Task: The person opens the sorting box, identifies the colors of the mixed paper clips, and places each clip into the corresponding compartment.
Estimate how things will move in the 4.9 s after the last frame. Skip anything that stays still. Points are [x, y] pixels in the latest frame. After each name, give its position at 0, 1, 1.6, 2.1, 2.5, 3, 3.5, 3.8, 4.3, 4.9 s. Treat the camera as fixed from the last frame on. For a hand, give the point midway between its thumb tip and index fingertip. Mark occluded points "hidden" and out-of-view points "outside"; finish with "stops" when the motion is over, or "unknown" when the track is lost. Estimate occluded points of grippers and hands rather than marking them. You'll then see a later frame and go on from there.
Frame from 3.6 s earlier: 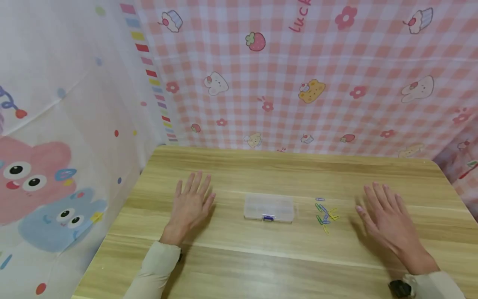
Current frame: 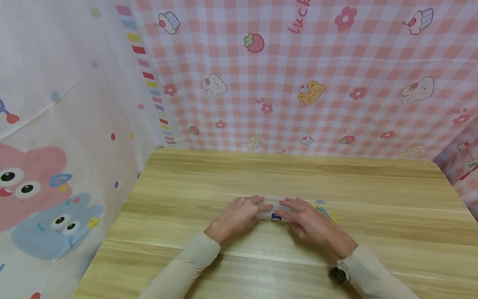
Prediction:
right hand: [279, 214] [276, 212] [275, 213] [278, 208] [280, 211] [282, 214] [286, 213] [285, 213] [287, 211] [288, 207]

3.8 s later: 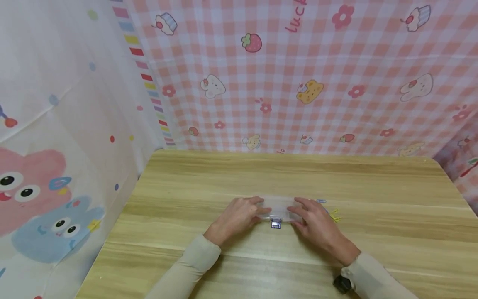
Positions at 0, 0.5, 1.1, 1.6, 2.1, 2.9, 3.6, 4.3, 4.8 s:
left hand: [265, 211] [263, 211] [262, 203] [262, 195] [261, 188] [262, 181] [264, 190] [262, 200] [262, 203]
right hand: [286, 212] [287, 211] [288, 206] [289, 203] [289, 202] [290, 204] stops

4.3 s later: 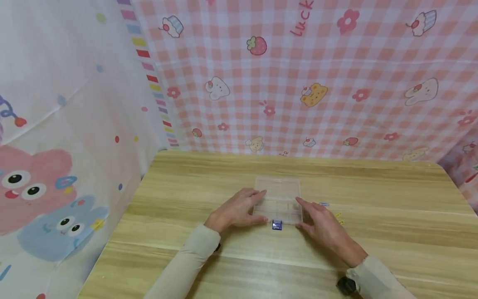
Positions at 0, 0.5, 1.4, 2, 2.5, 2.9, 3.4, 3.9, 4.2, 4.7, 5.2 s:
right hand: [293, 208] [293, 209] [318, 201] [325, 198] [320, 199] [320, 201] [319, 200] [321, 202] [321, 202] [318, 201] [312, 197]

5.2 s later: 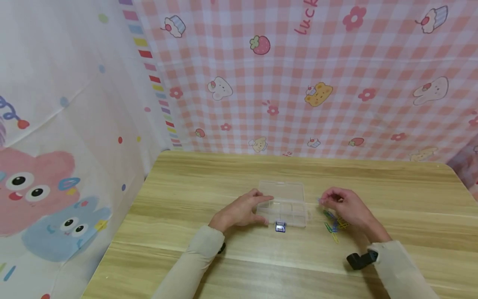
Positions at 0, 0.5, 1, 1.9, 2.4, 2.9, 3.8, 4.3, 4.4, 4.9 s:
blue paper clip: [320, 201] [311, 197] [305, 197] [301, 200] [298, 207] stops
right hand: [316, 198] [307, 196] [301, 196] [299, 199] [310, 198] [327, 205] [327, 211] stops

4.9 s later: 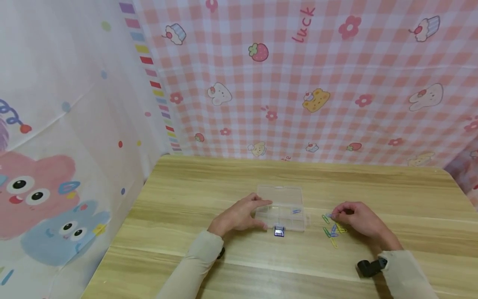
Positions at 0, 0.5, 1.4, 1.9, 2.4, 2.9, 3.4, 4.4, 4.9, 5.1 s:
blue paper clip: [330, 216] [331, 213] [322, 201] [314, 199] [307, 200] [302, 201] [299, 205] [296, 214] stops
right hand: [327, 213] [327, 208] [320, 199] [310, 196] [303, 197] [299, 199] [298, 203] [325, 213] [329, 225] [328, 228]

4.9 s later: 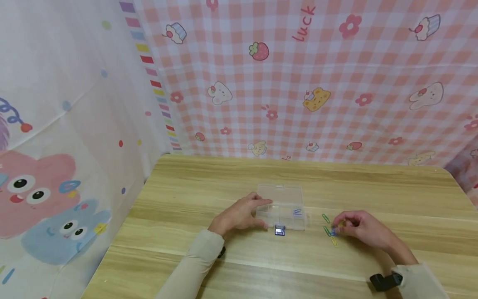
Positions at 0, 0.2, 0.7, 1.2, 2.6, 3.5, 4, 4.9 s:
blue paper clip: [333, 233] [333, 233] [332, 234] [332, 234] [334, 230] [329, 220] [321, 211] [305, 204]
right hand: [329, 224] [329, 227] [326, 230] [328, 231] [327, 225] [328, 215] [319, 207] [302, 202]

